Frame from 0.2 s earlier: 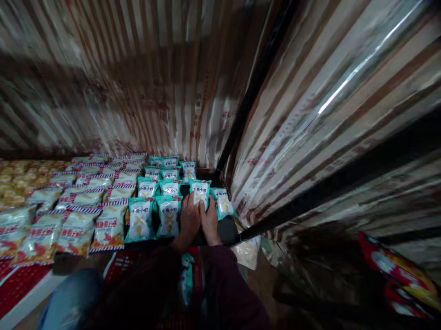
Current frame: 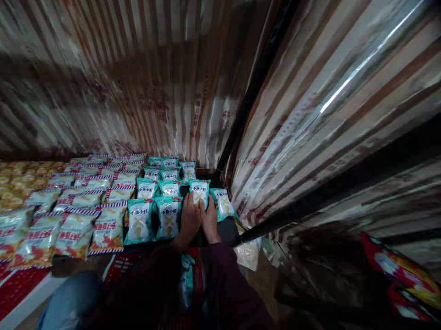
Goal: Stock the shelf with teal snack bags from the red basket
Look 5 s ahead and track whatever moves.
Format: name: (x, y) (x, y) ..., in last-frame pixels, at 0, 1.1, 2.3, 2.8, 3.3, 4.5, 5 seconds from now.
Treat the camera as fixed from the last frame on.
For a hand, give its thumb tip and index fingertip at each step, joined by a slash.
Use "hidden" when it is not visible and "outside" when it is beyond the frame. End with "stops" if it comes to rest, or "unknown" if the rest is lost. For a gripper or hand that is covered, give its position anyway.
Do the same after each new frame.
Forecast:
teal snack bag: (199, 193) (191, 181) stops
right hand: (202, 201)/(208, 194) (196, 188)/(198, 183) (194, 187)/(198, 182) (193, 203)/(194, 195) (192, 223)/(191, 214) (170, 286)/(165, 279) (164, 292)/(166, 278)

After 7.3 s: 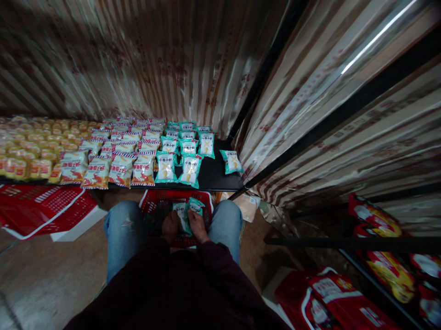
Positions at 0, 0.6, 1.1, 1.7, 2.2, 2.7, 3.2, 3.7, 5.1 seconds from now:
right hand: (189, 210)/(187, 219) (187, 210)/(185, 216) (188, 209)/(187, 212) (190, 208)/(189, 209) (190, 208)/(186, 216) (192, 208)/(187, 214) (191, 210)/(188, 207) (188, 212)/(183, 209) (184, 212)/(184, 209)

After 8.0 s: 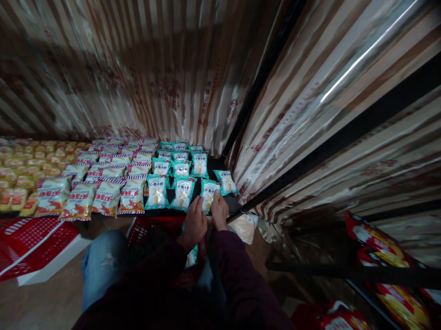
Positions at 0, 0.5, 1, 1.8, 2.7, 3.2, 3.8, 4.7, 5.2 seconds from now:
teal snack bag: (209, 194) (207, 185) (204, 179) (202, 174) stops
left hand: (202, 213)/(203, 199) (204, 212)/(206, 195) (205, 208)/(205, 189) (205, 200)/(203, 184) (205, 197)/(203, 182) (210, 196)/(207, 181) (176, 194)/(177, 183) (160, 193)/(158, 177) (157, 191)/(155, 175)
right hand: (218, 190)/(213, 196) (215, 182)/(212, 188) (210, 176)/(209, 181) (209, 172)/(207, 171) (209, 170)/(208, 169) (212, 175)/(212, 170) (178, 177)/(176, 170) (160, 174)/(166, 169) (159, 171)/(165, 166)

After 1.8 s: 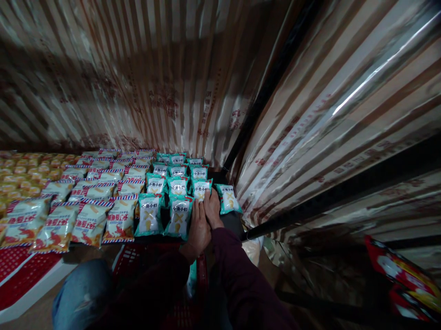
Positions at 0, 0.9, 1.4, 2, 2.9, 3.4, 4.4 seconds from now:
left hand: (204, 223)/(202, 203) (204, 219)/(202, 201) (210, 218)/(206, 200) (170, 219)/(172, 206) (152, 216)/(150, 197) (149, 214)/(147, 195) (160, 199)/(158, 187)
right hand: (208, 190)/(207, 188) (208, 187)/(208, 184) (212, 194)/(212, 187) (173, 200)/(171, 191) (153, 193)/(161, 186) (152, 190)/(160, 183) (155, 174)/(164, 168)

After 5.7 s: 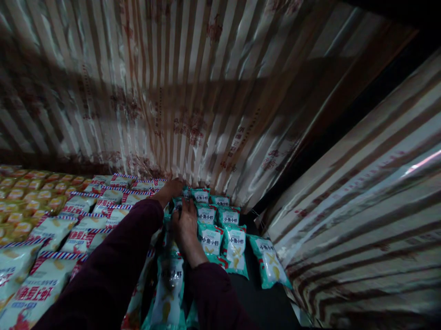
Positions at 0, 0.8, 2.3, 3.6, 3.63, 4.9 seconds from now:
left hand: (181, 189)/(186, 187) (181, 186)/(182, 183) (204, 296)/(207, 275) (207, 263)/(210, 244) (207, 262)/(210, 243) (239, 279)/(239, 257)
right hand: (177, 212)/(182, 199) (174, 214)/(181, 201) (218, 265)/(220, 246) (209, 219)/(210, 209) (209, 219)/(209, 209) (240, 244)/(242, 230)

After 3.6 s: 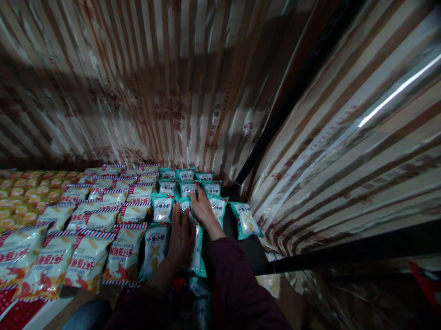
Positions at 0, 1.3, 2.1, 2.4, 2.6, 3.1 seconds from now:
left hand: (190, 224)/(190, 208) (217, 232)/(217, 217) (217, 226)/(215, 211) (217, 223)/(215, 210) (217, 224)/(216, 210) (222, 256)/(226, 235)
right hand: (191, 191)/(193, 184) (219, 208)/(223, 198) (217, 197)/(220, 191) (216, 195)/(218, 189) (217, 201)/(221, 194) (226, 227)/(225, 216)

